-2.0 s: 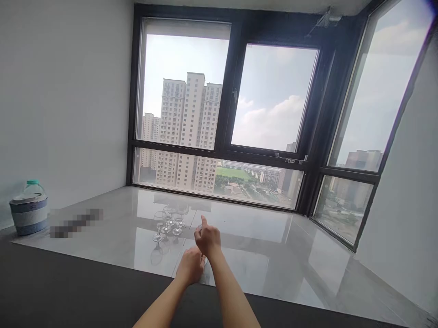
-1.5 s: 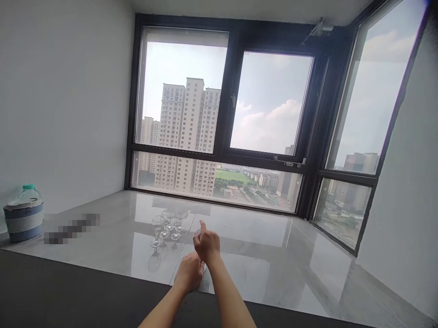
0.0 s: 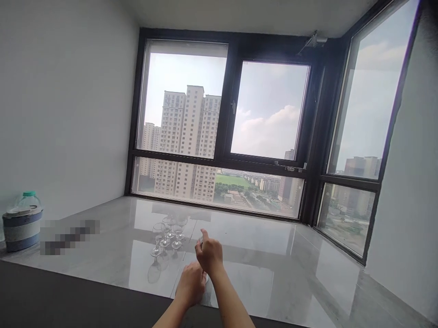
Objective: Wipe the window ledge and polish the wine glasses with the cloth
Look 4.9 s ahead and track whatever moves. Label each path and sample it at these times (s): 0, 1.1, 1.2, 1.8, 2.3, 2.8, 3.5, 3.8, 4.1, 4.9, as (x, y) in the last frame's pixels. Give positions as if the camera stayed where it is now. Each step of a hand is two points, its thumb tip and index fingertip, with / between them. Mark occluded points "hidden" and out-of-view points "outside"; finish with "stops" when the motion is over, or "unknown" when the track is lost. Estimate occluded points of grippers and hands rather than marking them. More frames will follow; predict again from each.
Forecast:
small grey cloth: (201, 242) (201, 242) (201, 242) (202, 243) (203, 243) (212, 253) (238, 267) (250, 273) (254, 275) (256, 273)
clear wine glass: hidden hidden hidden hidden (203, 268) (197, 257) (198, 260) (198, 260) (198, 260) (196, 253)
left hand: (202, 273)/(205, 272) (202, 274)/(205, 271) (202, 274)/(205, 271) (202, 272)/(205, 272) (203, 272)/(204, 273) (197, 262)/(198, 266) stops
right hand: (200, 241)/(205, 227) (201, 242)/(203, 229) (201, 242)/(203, 229) (201, 241)/(203, 229) (202, 238)/(204, 229) (219, 248)/(223, 244) (237, 265)/(242, 254) (258, 271)/(257, 257) (262, 275)/(260, 261) (255, 275)/(259, 260)

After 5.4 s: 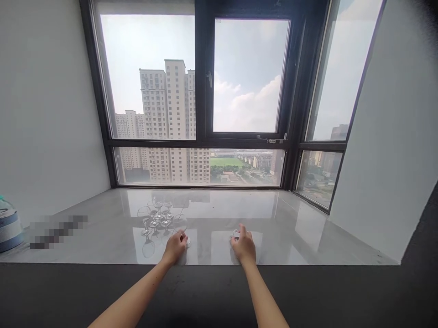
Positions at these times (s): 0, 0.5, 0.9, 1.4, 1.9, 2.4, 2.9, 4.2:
clear wine glass: (183, 230) (182, 229) (183, 227) (185, 228) (186, 229) (188, 232) (193, 226) (227, 210)
left hand: (185, 237)/(185, 240) (185, 237)/(186, 240) (185, 237)/(186, 240) (187, 238)/(186, 239) (187, 237)/(185, 243) (190, 240)/(189, 246) (193, 245)/(196, 237) (229, 223)/(229, 225)

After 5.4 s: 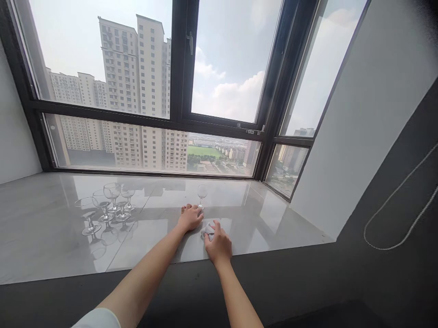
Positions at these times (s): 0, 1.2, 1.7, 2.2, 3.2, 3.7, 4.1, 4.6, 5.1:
clear wine glass: (88, 217) (88, 217) (87, 217) (122, 233) (154, 225) (155, 222) stops
left hand: (202, 214)/(203, 212) (87, 236)/(72, 238) (97, 222)/(90, 225) (128, 237)/(124, 243) (158, 235)/(157, 232) (159, 235)/(157, 230) stops

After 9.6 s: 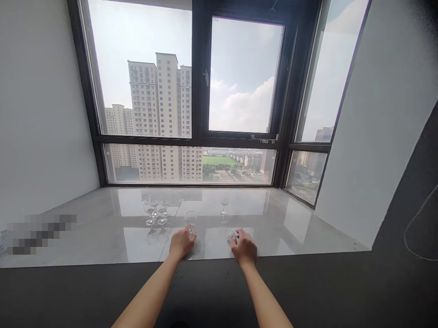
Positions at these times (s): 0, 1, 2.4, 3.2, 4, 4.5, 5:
left hand: (193, 233)/(190, 227) (193, 232)/(190, 226) (194, 234)/(190, 230) (193, 233)/(189, 233) (193, 232)/(189, 239) stops

